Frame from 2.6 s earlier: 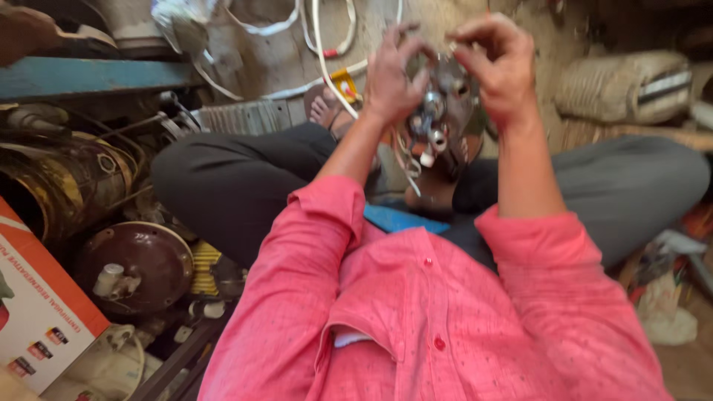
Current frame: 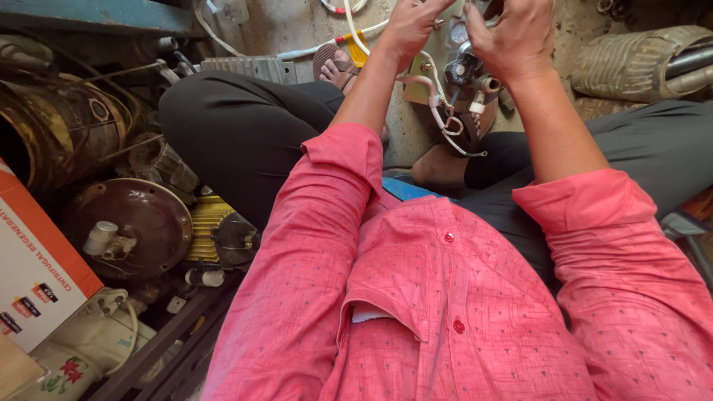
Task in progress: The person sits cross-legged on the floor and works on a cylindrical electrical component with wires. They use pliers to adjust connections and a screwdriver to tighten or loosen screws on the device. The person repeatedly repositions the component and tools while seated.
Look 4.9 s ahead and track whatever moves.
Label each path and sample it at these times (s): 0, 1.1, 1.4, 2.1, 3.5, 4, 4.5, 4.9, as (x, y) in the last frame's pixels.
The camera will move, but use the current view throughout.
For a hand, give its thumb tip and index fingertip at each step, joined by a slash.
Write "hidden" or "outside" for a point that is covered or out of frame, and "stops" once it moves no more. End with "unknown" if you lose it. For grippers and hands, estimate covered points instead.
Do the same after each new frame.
round metal heater assembly with pipes and wires: (462, 72) (459, 75) (453, 80) (435, 85) (427, 68) (411, 92) (431, 87) (436, 91)
white power cable: (350, 22) (345, 14) (342, 9) outside outside outside outside outside
left hand: outside outside outside (421, 13)/(419, 2) (422, 40)/(418, 30) (437, 21)/(442, 14) (440, 35)/(440, 29) (440, 42)/(445, 33)

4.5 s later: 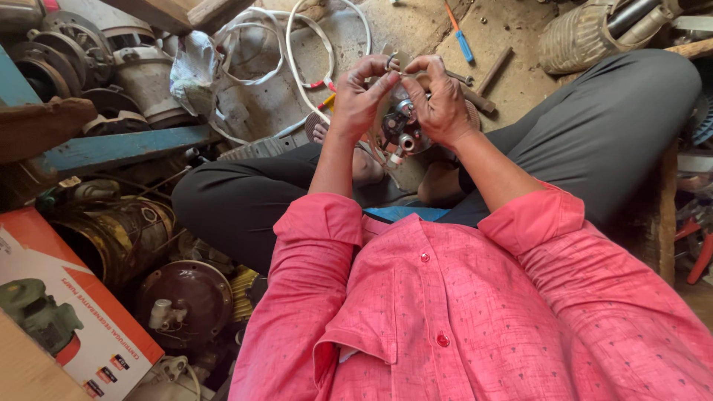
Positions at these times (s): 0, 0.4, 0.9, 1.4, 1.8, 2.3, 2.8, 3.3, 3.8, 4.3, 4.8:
round metal heater assembly with pipes and wires: (401, 120) (404, 122) (396, 120) (408, 117) (420, 122) (445, 125) (442, 122) (407, 104) (396, 116) (389, 117) (389, 117)
white power cable: (289, 39) (289, 40) (292, 38) (297, 9) (319, 15) (323, 38) (323, 40) (314, 37) (332, 16) (338, 11) (335, 8)
left hand: (396, 77)/(395, 72) (397, 82)/(400, 73) (385, 87)/(378, 65) (383, 80)/(381, 77) (395, 79)/(397, 76) (428, 87)/(424, 83) (422, 110)/(410, 107) (380, 118)/(375, 110) (380, 86)/(388, 82) (400, 95)/(403, 98) (391, 95)/(393, 97)
right hand: (406, 80)/(412, 69) (407, 77)/(414, 77) (400, 103)/(381, 79) (390, 76)/(391, 66) (399, 83)/(406, 73) (435, 85)/(443, 82) outside (420, 106)/(433, 95) (404, 145)/(405, 142) outside outside

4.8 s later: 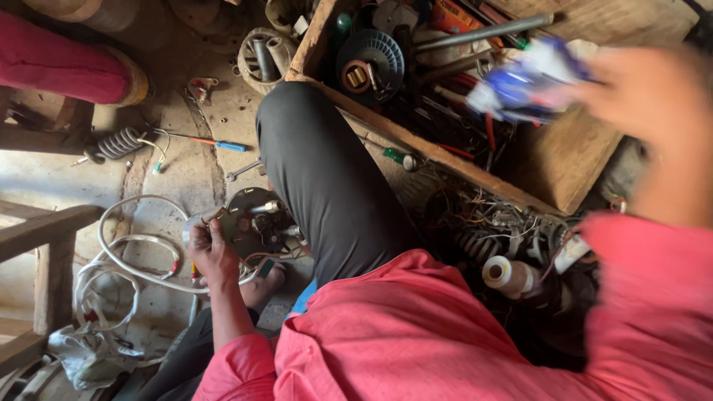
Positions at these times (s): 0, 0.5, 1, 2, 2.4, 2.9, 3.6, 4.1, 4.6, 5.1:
white power cable: (101, 228) (102, 247) (103, 242) (98, 248) (110, 261) (108, 272) (112, 269) (122, 254) (144, 239) (149, 250)
pliers with one red and one white handle: hidden hidden hidden (538, 51) (454, 149) (143, 156) (188, 207) (227, 181) (250, 192) (245, 210)
blue and white plastic packet: (529, 84) (531, 274) hidden hidden hidden hidden hidden hidden hidden hidden
left hand: (214, 220)/(217, 219) (162, 230)/(165, 226) (152, 245)/(158, 241) (129, 252)/(141, 247) (143, 240)/(129, 224) (117, 225)/(127, 216) (120, 230)/(128, 219) (164, 211)/(173, 201) (215, 201)/(206, 198) (227, 186)/(231, 184)
right hand: (547, 104)/(564, 89) (481, 277)/(496, 259) (509, 110)/(526, 102) (582, 57)/(592, 49) (454, 200)/(441, 160) (281, 159)/(221, 101) (218, 234)/(217, 218) (254, 214)/(252, 210) (281, 217)/(276, 212) (290, 216)/(277, 206)

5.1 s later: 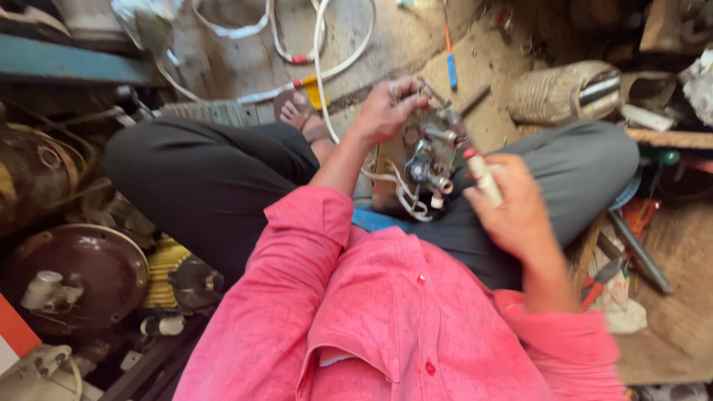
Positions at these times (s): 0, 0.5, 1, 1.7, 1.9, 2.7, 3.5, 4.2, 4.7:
white power cable: (317, 39) (324, 93) (329, 103) (332, 113) (331, 111) (336, 118) (335, 15) (345, 1) (354, 6)
pliers with one red and one white handle: (468, 150) (488, 125) (479, 124) (485, 151) (502, 138) (474, 130) hidden hidden hidden
left hand: (423, 98)/(424, 100) (430, 95)/(433, 89) (435, 95)/(439, 87) (424, 98)/(432, 105) (425, 100)/(430, 105) (430, 101)/(428, 104) (426, 103)/(416, 105) (403, 96)/(387, 89) (390, 90)/(378, 94)
right hand: (470, 190)/(474, 174) (514, 161)/(510, 146) (504, 160)/(498, 139) (505, 202)/(490, 183) (521, 184)/(516, 162) (501, 172)/(497, 147) outside outside outside

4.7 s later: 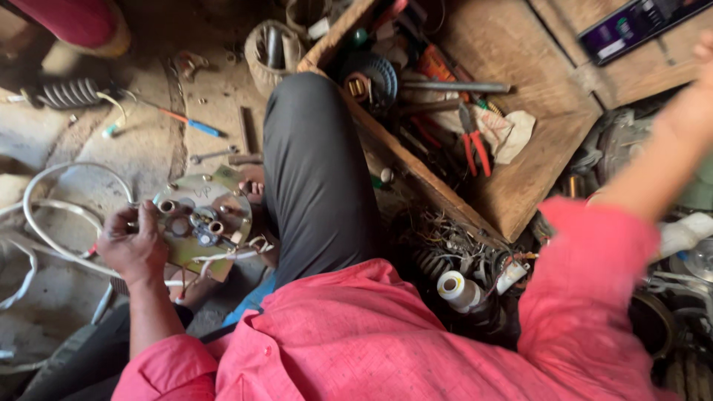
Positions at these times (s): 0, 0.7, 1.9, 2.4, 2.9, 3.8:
white power cable: (27, 200) (63, 168) (50, 195) stops
right hand: outside (651, 18)/(644, 21) (651, 21)/(635, 23) (661, 11)/(649, 16) (641, 20)/(643, 20) (654, 5)/(650, 12)

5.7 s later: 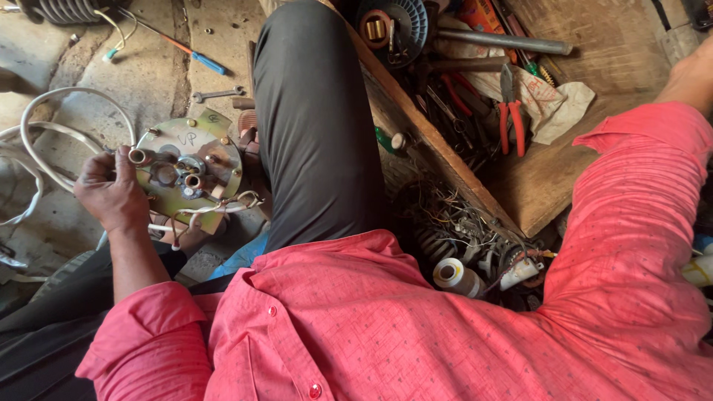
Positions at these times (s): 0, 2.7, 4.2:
white power cable: (25, 123) (18, 145) (53, 163)
screwdriver with blue handle and orange shaft: (191, 53) (191, 53) outside
left hand: (122, 146)/(124, 157) (137, 137)/(138, 142) (136, 129)/(141, 127)

